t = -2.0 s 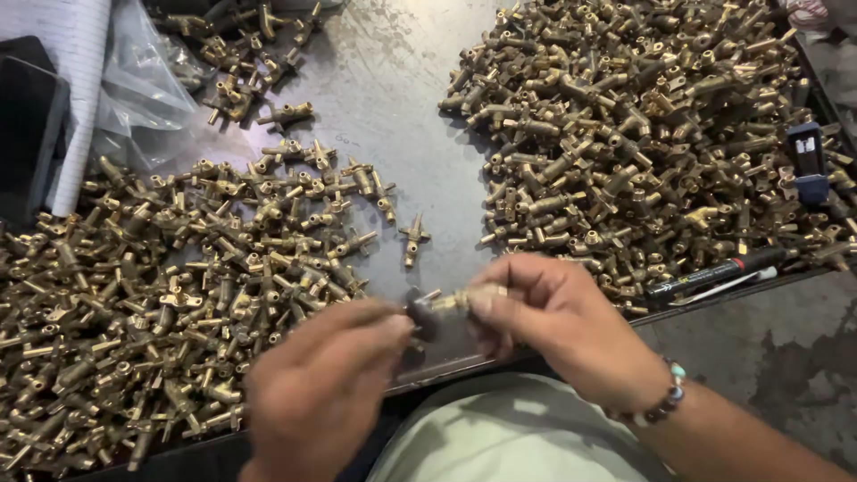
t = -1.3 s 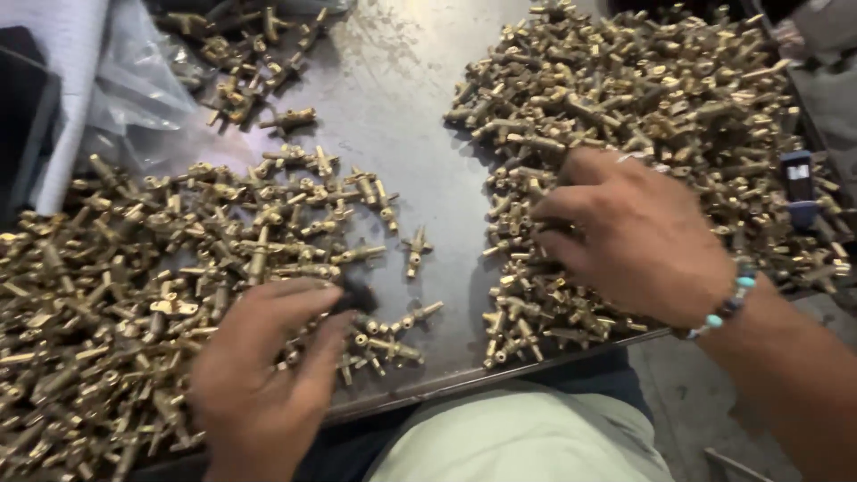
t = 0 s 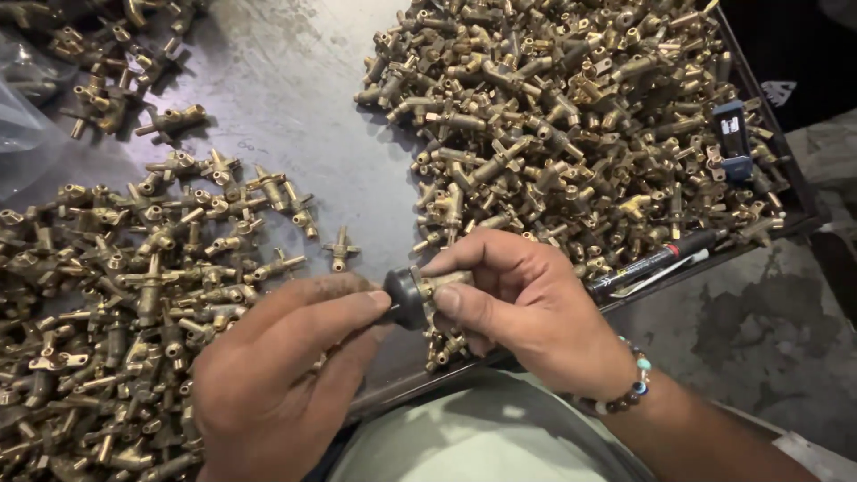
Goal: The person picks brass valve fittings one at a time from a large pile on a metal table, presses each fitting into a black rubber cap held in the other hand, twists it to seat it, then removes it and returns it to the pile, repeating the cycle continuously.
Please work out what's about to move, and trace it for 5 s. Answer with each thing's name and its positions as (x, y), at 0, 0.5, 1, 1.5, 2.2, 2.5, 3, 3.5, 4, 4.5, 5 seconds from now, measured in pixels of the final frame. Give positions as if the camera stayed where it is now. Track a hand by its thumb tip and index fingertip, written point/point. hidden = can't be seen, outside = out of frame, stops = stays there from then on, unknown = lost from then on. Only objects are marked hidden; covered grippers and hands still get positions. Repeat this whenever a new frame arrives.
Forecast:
black rubber cap: (403, 299) (386, 312) (121, 301) (389, 282) (346, 262) (375, 307) (356, 261) (384, 278) (394, 272) (398, 283) (407, 289)
brass valve fitting: (439, 284) (417, 307) hidden hidden hidden hidden hidden hidden hidden hidden hidden
brass valve fitting: hidden hidden hidden hidden (442, 209) (437, 242) (432, 253) (428, 280) (436, 275) (432, 280) (449, 285)
left hand: (378, 328)/(369, 294) (355, 332)/(359, 311) (117, 333)/(65, 326) (370, 302)/(366, 283) (327, 283)/(323, 261) (360, 331)/(349, 313) (336, 287)/(316, 255) (361, 308)/(351, 275) (369, 304)/(364, 270) (368, 312)/(372, 282) (381, 319)/(377, 286)
right hand: (445, 291)/(430, 280) (424, 301)/(425, 311) (392, 237)/(350, 182) (423, 198)/(382, 179) (464, 221)/(449, 210) (464, 249)/(447, 234) (454, 270)/(440, 245) (436, 292)/(421, 268) (454, 278)/(442, 290) (446, 288)/(435, 294) (459, 293)/(447, 296)

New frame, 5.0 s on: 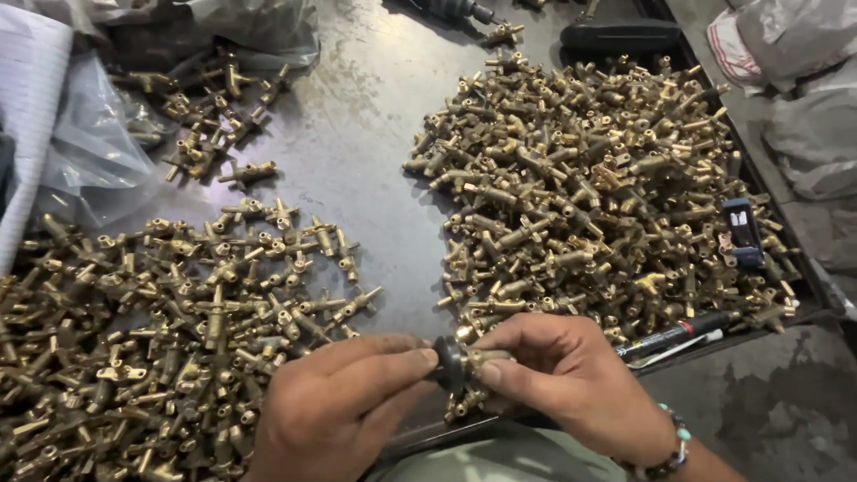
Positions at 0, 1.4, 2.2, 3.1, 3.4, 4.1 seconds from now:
black rubber cap: (449, 363) (438, 371) (425, 391) (188, 354) (305, 344) (428, 352)
brass valve fitting: (482, 359) (470, 365) (443, 390) hidden hidden hidden
left hand: (422, 387)/(424, 357) (421, 392)/(420, 364) (404, 396)/(416, 380) (186, 382)/(156, 367) (286, 369)/(268, 346) (402, 378)/(399, 346)
right hand: (492, 368)/(479, 369) (478, 382)/(466, 351) (465, 397)/(449, 370) (459, 267)/(440, 236) (497, 252)/(503, 230) (540, 279)/(531, 262)

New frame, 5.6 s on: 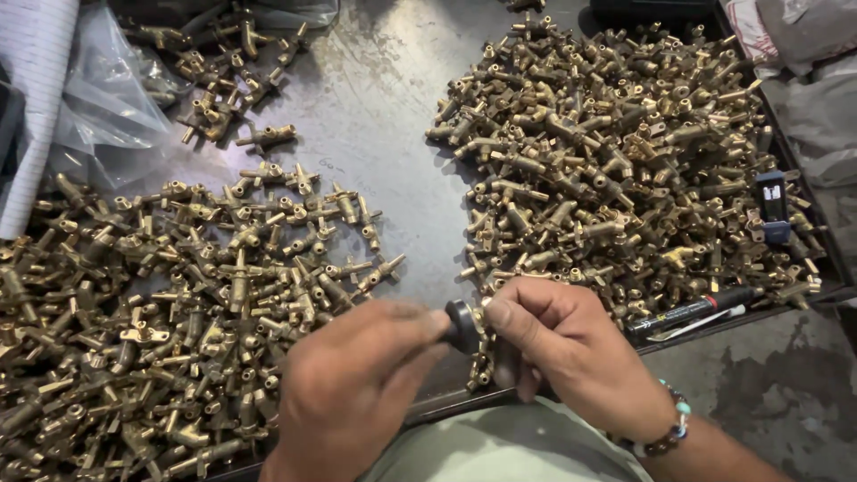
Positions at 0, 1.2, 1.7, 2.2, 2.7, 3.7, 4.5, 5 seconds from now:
black rubber cap: (461, 327) (461, 333) (462, 345) (459, 329) (464, 343) (465, 340) (464, 343) (456, 361)
brass valve fitting: (487, 321) (492, 324) (494, 334) (495, 325) (497, 333) (492, 333) (495, 338) (478, 358)
left hand: (437, 345)/(434, 316) (431, 349)/(438, 332) (440, 370)/(434, 339) (440, 359)/(438, 324) (444, 365)/(437, 343) (434, 354)/(438, 336) (438, 362)/(439, 333) (431, 363)/(440, 348)
right hand: (498, 308)/(490, 335) (508, 310)/(500, 335) (504, 343)/(486, 328) (504, 342)/(493, 310) (507, 336)/(490, 339) (511, 326)/(492, 328) (508, 343)/(499, 325) (492, 375)/(484, 345)

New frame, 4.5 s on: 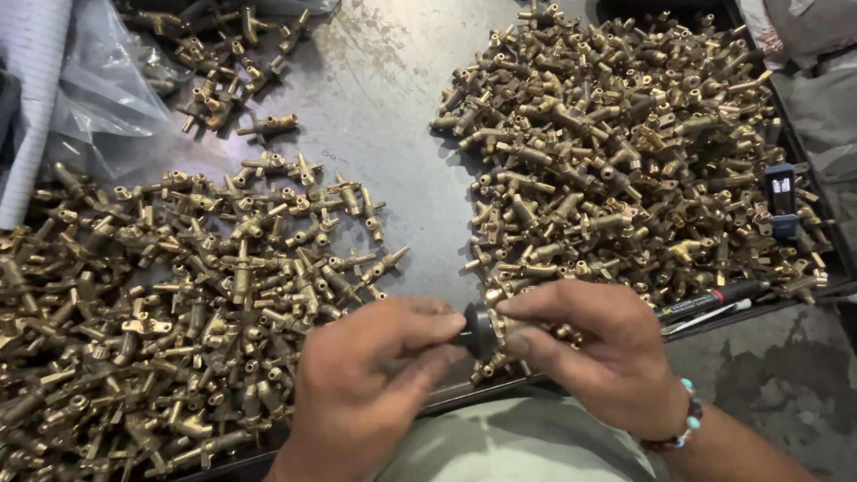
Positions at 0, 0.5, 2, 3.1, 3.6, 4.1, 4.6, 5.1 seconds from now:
black rubber cap: (475, 332) (464, 350) (360, 291) (467, 297) (483, 298) (467, 328) (456, 320) (343, 277)
brass valve fitting: (505, 328) (488, 347) hidden hidden hidden hidden hidden hidden
brass valve fitting: hidden hidden (527, 188) (564, 251) (520, 288) (491, 325) (500, 310) hidden
left hand: (448, 351)/(450, 321) (439, 351)/(448, 337) (348, 314)/(334, 290) (449, 321)/(443, 292) (459, 321)/(456, 292) (444, 332)/(450, 314) (429, 339)/(436, 321) (327, 300)/(308, 274)
right hand: (518, 333)/(509, 315) (502, 365)/(495, 335) (526, 207)/(530, 182) (587, 257)/(592, 233) (534, 304)/(529, 276) (513, 326)/(503, 310) (515, 312)/(497, 305) (475, 284)/(464, 258)

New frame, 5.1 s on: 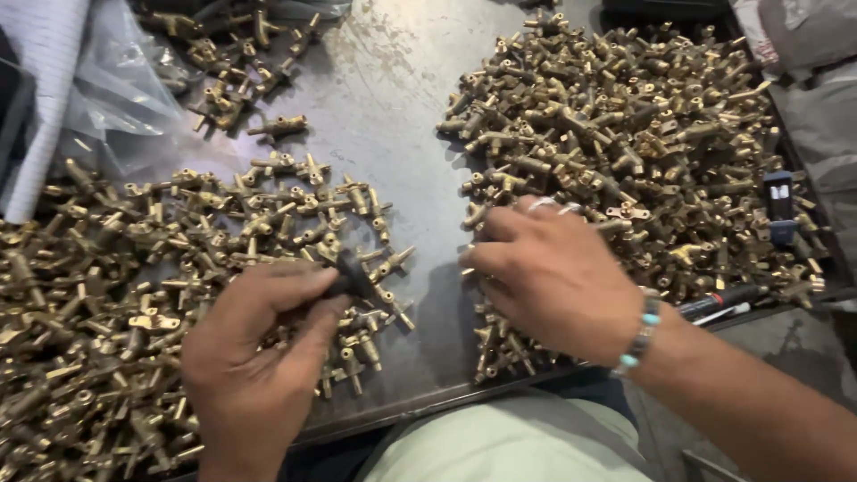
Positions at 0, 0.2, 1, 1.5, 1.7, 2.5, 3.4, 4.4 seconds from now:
black rubber cap: (352, 276) (396, 285) (414, 290) (470, 289) (468, 286) (474, 289) (468, 307) (426, 277)
brass valve fitting: hidden hidden (500, 232) (507, 265) (511, 273) (504, 283) (503, 301) hidden
brass valve fitting: hidden hidden (463, 259) (463, 259) (463, 259) (463, 259) (463, 259) (487, 268)
left hand: (336, 298)/(319, 272) (378, 308)/(368, 279) (399, 310)/(395, 288) (453, 317)/(448, 288) (448, 312)/(443, 282) (451, 306)/(450, 279) (432, 325)/(443, 306) (415, 298)/(402, 273)
right hand: (478, 287)/(468, 262) (478, 268)/(477, 251) (495, 246)/(503, 231) (543, 252)/(527, 234) (530, 276)/(526, 244) (509, 299)/(497, 269) (507, 302)/(495, 301) (500, 284)/(491, 263)

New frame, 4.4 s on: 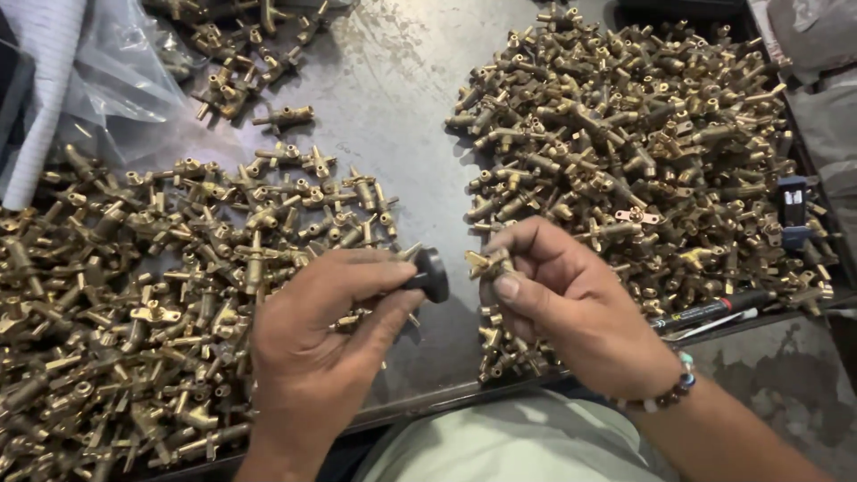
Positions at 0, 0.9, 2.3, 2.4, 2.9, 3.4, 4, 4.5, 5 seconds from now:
black rubber cap: (428, 274) (444, 317) (378, 274) (390, 279) (447, 283) (452, 295) (454, 317) (294, 266) (378, 271)
brass valve fitting: (490, 265) (471, 314) hidden hidden hidden hidden hidden hidden hidden
brass valve fitting: hidden hidden hidden (475, 192) (481, 264) (476, 289) (484, 312) hidden hidden
brass valve fitting: hidden hidden hidden hidden (482, 177) (482, 177) (482, 177) (476, 169) (493, 153)
left hand: (416, 295)/(403, 270) (421, 314)/(427, 305) (365, 300)/(348, 278) (373, 301)/(360, 282) (432, 302)/(424, 281) (431, 310)/(428, 287) (426, 337)/(431, 322) (280, 288)/(254, 270) (364, 299)/(349, 276)
right hand: (503, 282)/(493, 260) (482, 332)/(475, 303) (456, 202)/(470, 191) (465, 196)/(480, 186) (510, 239)/(502, 258) (496, 287)/(486, 283) (496, 294)/(496, 328) (460, 179)/(457, 142) (470, 166)/(493, 153)

